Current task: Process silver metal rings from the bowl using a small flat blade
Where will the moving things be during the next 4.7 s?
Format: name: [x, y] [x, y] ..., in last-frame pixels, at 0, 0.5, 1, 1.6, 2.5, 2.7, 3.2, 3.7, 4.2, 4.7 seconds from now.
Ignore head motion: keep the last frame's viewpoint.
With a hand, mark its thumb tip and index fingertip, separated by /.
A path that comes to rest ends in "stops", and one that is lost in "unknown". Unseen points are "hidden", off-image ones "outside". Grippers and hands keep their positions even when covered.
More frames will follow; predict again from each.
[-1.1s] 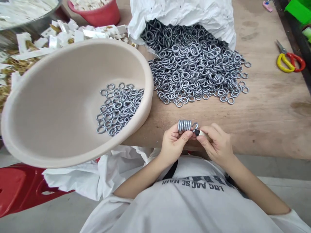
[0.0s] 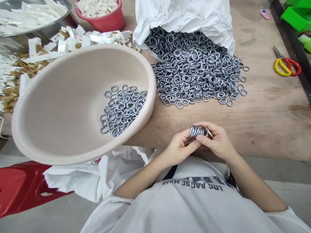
small flat blade with pale handle: [209, 132] [208, 136] [203, 126] [89, 105] [220, 105] [213, 113] [204, 122] [201, 124] [196, 132] [199, 112]
stack of silver rings: [197, 131] [202, 139] [196, 132] hidden hidden hidden hidden hidden hidden hidden
stack of silver rings: hidden hidden hidden hidden [181, 106] [189, 117] [194, 124] [194, 127] [192, 128] [184, 124]
left hand: [201, 142]/[204, 137] [205, 150]/[201, 157] [197, 145]/[196, 144] [80, 130]/[70, 119] [183, 113]/[185, 109] [190, 118]/[192, 116] [196, 130]/[195, 129] [196, 134]/[193, 136] [195, 135]/[193, 136] [186, 131]/[187, 133]
right hand: [196, 138]/[194, 126] [196, 145]/[191, 137] [186, 137]/[183, 130] [78, 114]/[70, 103] [217, 106]/[212, 101] [206, 116]/[204, 109] [198, 120]/[197, 123] [192, 128]/[192, 125] [196, 136]/[199, 141] [194, 117]/[195, 113]

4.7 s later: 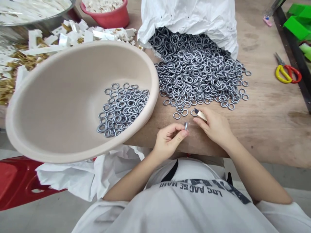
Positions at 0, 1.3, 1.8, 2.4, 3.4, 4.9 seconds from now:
small flat blade with pale handle: [200, 115] [194, 134] [198, 119] [190, 122] [191, 136] [200, 132]
stack of silver rings: [186, 126] [186, 130] [183, 136] [173, 128] [185, 132] [183, 132]
left hand: [188, 132]/[188, 135] [188, 137]/[189, 136] [184, 142]/[186, 141] [179, 137]/[179, 130] [188, 138]/[188, 138] [189, 140]/[190, 138]
right hand: [195, 119]/[196, 115] [195, 135]/[195, 138] [198, 119]/[199, 128] [183, 125]/[184, 128] [190, 139]/[194, 146] [196, 134]/[197, 137]

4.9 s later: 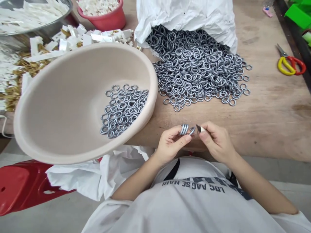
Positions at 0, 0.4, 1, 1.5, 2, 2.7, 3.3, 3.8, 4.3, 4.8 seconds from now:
small flat blade with pale handle: [201, 129] [196, 134] [179, 109] [203, 129] [214, 125] [196, 136] [181, 106] [201, 122] [213, 123] [197, 132]
stack of silver rings: [184, 129] [186, 131] [161, 127] [184, 132] [189, 132] [186, 131] [162, 129] [181, 127] [188, 128] [186, 129]
left hand: [190, 138]/[191, 135] [191, 139]/[191, 138] [166, 131]/[170, 131] [194, 137]/[191, 137] [197, 139]/[196, 136] [194, 137]/[192, 136] [165, 132]/[168, 133] [191, 135]/[190, 132] [196, 135]/[196, 130] [192, 135]/[192, 132]
right hand: [197, 131]/[198, 134] [195, 138]/[199, 145] [180, 110]/[180, 110] [197, 127]/[195, 132] [207, 127]/[202, 128] [194, 140]/[200, 146] [181, 108]/[181, 106] [193, 123]/[194, 127] [205, 125]/[203, 129] [197, 133]/[201, 141]

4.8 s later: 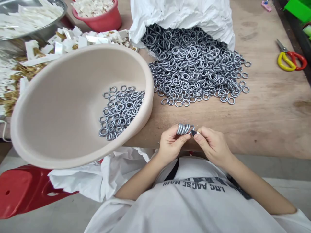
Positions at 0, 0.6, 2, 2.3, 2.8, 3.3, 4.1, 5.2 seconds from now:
small flat blade with pale handle: [195, 133] [182, 104] [204, 126] [200, 125] [201, 124] [203, 126] [195, 123] [202, 120]
stack of silver rings: [184, 129] [161, 127] [187, 130] [187, 130] [184, 130] [185, 130] [184, 138] [186, 129]
left hand: [191, 136]/[191, 132] [170, 131]/[169, 130] [193, 138]/[193, 135] [195, 137]/[192, 137] [189, 137]/[189, 135] [190, 138]/[191, 134] [188, 145]/[189, 140] [194, 137]/[192, 130]
right hand: [195, 134]/[200, 141] [182, 108]/[180, 101] [195, 131]/[197, 131] [189, 133]/[193, 127] [192, 128]/[194, 129] [192, 128]/[193, 130] [194, 128]/[200, 137] [194, 122]/[193, 122]

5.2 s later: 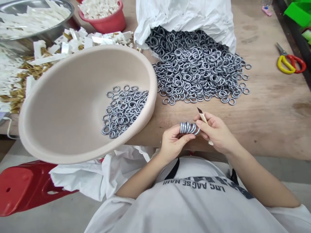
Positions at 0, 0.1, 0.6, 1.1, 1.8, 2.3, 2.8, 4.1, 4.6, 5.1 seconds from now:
small flat blade with pale handle: [204, 120] [204, 122] [199, 132] [200, 119] [111, 95] [141, 91] [170, 80] [232, 110] [203, 133] [207, 127]
stack of silver rings: [188, 128] [188, 128] [187, 128] [188, 142] [85, 118] [106, 124] hidden hidden hidden hidden
stack of silver rings: hidden hidden hidden hidden hidden hidden hidden hidden [184, 130] [194, 131]
left hand: [195, 136]/[194, 129] [196, 135]/[194, 130] [195, 136]/[193, 131] [196, 149]/[192, 144] [91, 121]/[101, 132] [107, 130]/[113, 138] [101, 130]/[93, 124] [193, 136]/[191, 131] [184, 133]/[184, 134] [194, 136]/[196, 139]
right hand: [196, 121]/[195, 121] [196, 125]/[195, 124] [199, 134]/[201, 137] [199, 122]/[202, 131] [102, 100]/[112, 102] [133, 98]/[140, 101] [166, 84]/[167, 76] [227, 108]/[221, 94] [198, 134]/[194, 128] [196, 128]/[193, 127]

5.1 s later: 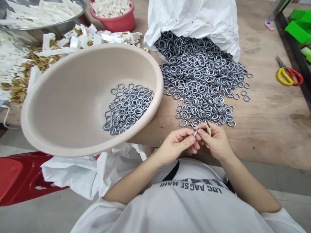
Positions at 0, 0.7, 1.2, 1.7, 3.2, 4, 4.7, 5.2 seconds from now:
small flat blade with pale handle: [208, 130] [198, 137] [205, 125] [210, 132] [213, 124] [208, 134] [198, 141] [210, 128]
stack of silver rings: [196, 133] [196, 133] [193, 138] [189, 130] [189, 140] [189, 134] [189, 138] [189, 142]
left hand: [196, 138]/[197, 141] [195, 138]/[194, 145] [192, 142]/[194, 149] [195, 141]/[193, 135] [191, 145]/[190, 148] [197, 141]/[197, 140] [196, 144]/[192, 147] [194, 151]/[193, 151]
right hand: [198, 131]/[195, 130] [197, 141]/[201, 144] [203, 129]/[206, 136] [200, 133]/[200, 139] [210, 127]/[212, 135] [199, 134]/[198, 136] [194, 144]/[201, 149] [207, 131]/[210, 139]

